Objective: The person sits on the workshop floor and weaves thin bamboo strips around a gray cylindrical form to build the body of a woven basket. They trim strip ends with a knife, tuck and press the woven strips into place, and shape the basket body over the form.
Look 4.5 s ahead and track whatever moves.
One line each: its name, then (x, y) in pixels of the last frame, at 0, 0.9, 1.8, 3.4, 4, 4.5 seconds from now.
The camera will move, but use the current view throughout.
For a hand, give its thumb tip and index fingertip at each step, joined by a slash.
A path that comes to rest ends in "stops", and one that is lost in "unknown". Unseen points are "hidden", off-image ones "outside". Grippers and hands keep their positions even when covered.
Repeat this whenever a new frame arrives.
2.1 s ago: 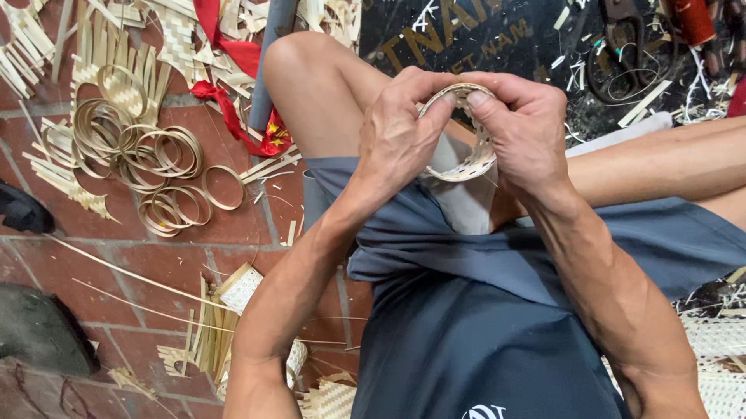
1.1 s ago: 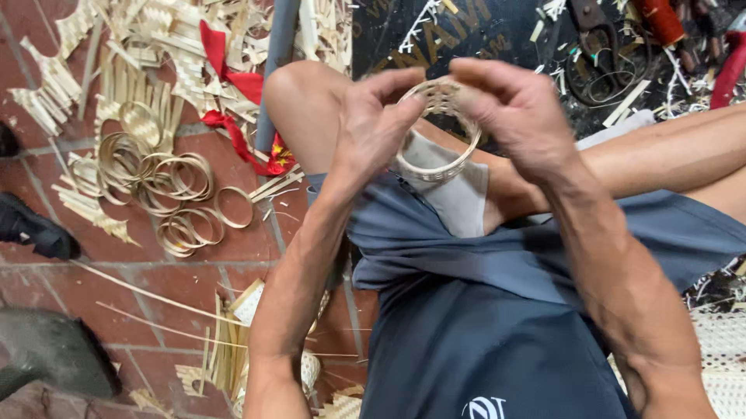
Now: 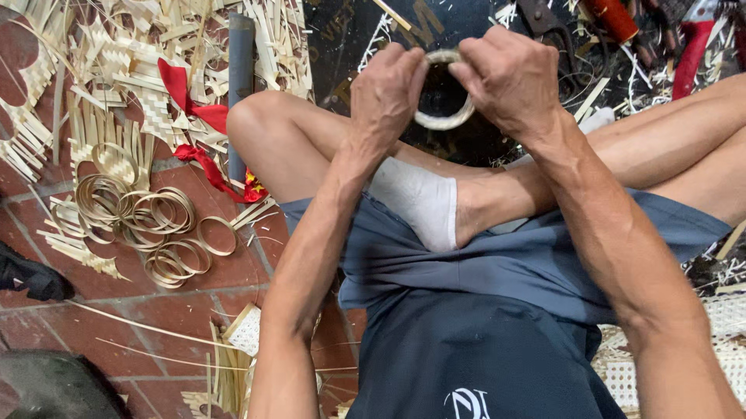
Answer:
woven bamboo basket body: (443, 91) (447, 94) (442, 61) (456, 69) stops
round woven bamboo disc: hidden hidden hidden outside (453, 68) (449, 67)
left hand: (428, 62)/(422, 51) (427, 64)/(428, 52) (411, 71)/(405, 42) (421, 73)/(419, 50) stops
right hand: (455, 67)/(474, 58) (452, 57)/(460, 54) (473, 64)/(467, 47) outside (480, 69)/(486, 47) (469, 65)/(481, 61)

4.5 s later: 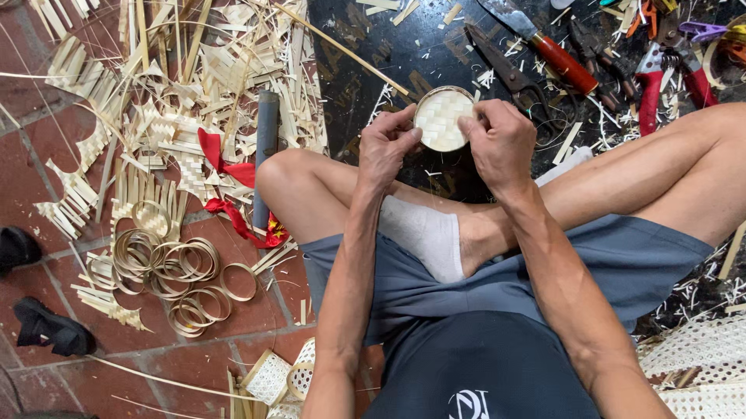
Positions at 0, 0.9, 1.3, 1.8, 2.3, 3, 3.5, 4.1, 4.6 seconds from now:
left hand: (420, 128)/(416, 106) (432, 144)/(415, 105) (434, 138)/(417, 103) (441, 142)/(420, 100) (428, 146)/(421, 108) (426, 135)/(428, 96) (430, 127)/(433, 103) (428, 136)/(418, 97) (423, 128)/(426, 108)
right hand: (461, 118)/(472, 114) (450, 145)/(473, 103) (447, 135)/(469, 112) (447, 134)/(468, 111) (464, 118)/(466, 107) (473, 120)/(475, 95) (463, 107)/(464, 101) (475, 104)/(475, 95) (489, 104)/(482, 99)

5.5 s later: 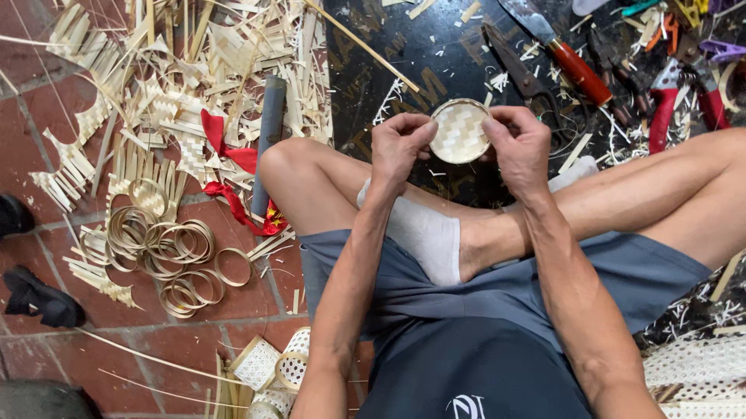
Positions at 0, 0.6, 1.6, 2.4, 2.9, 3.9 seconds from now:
gray cylindrical pipe: (270, 137) (270, 137) (338, 79) (502, 156) (449, 117) (515, 175)
long thin bamboo strip: (361, 44) (361, 44) (541, 30) (463, 213) (493, 176) (491, 203)
left hand: (432, 123)/(432, 122) (415, 126)/(403, 110) (336, 128)/(323, 106) (449, 198)/(475, 180) (423, 145)/(441, 119) (472, 203)/(488, 192)
right hand: (489, 122)/(489, 114) (482, 58)/(483, 62) (492, 55)/(509, 32) (562, 43)/(533, 51) (534, 204)/(514, 177) (508, 213)/(529, 127)

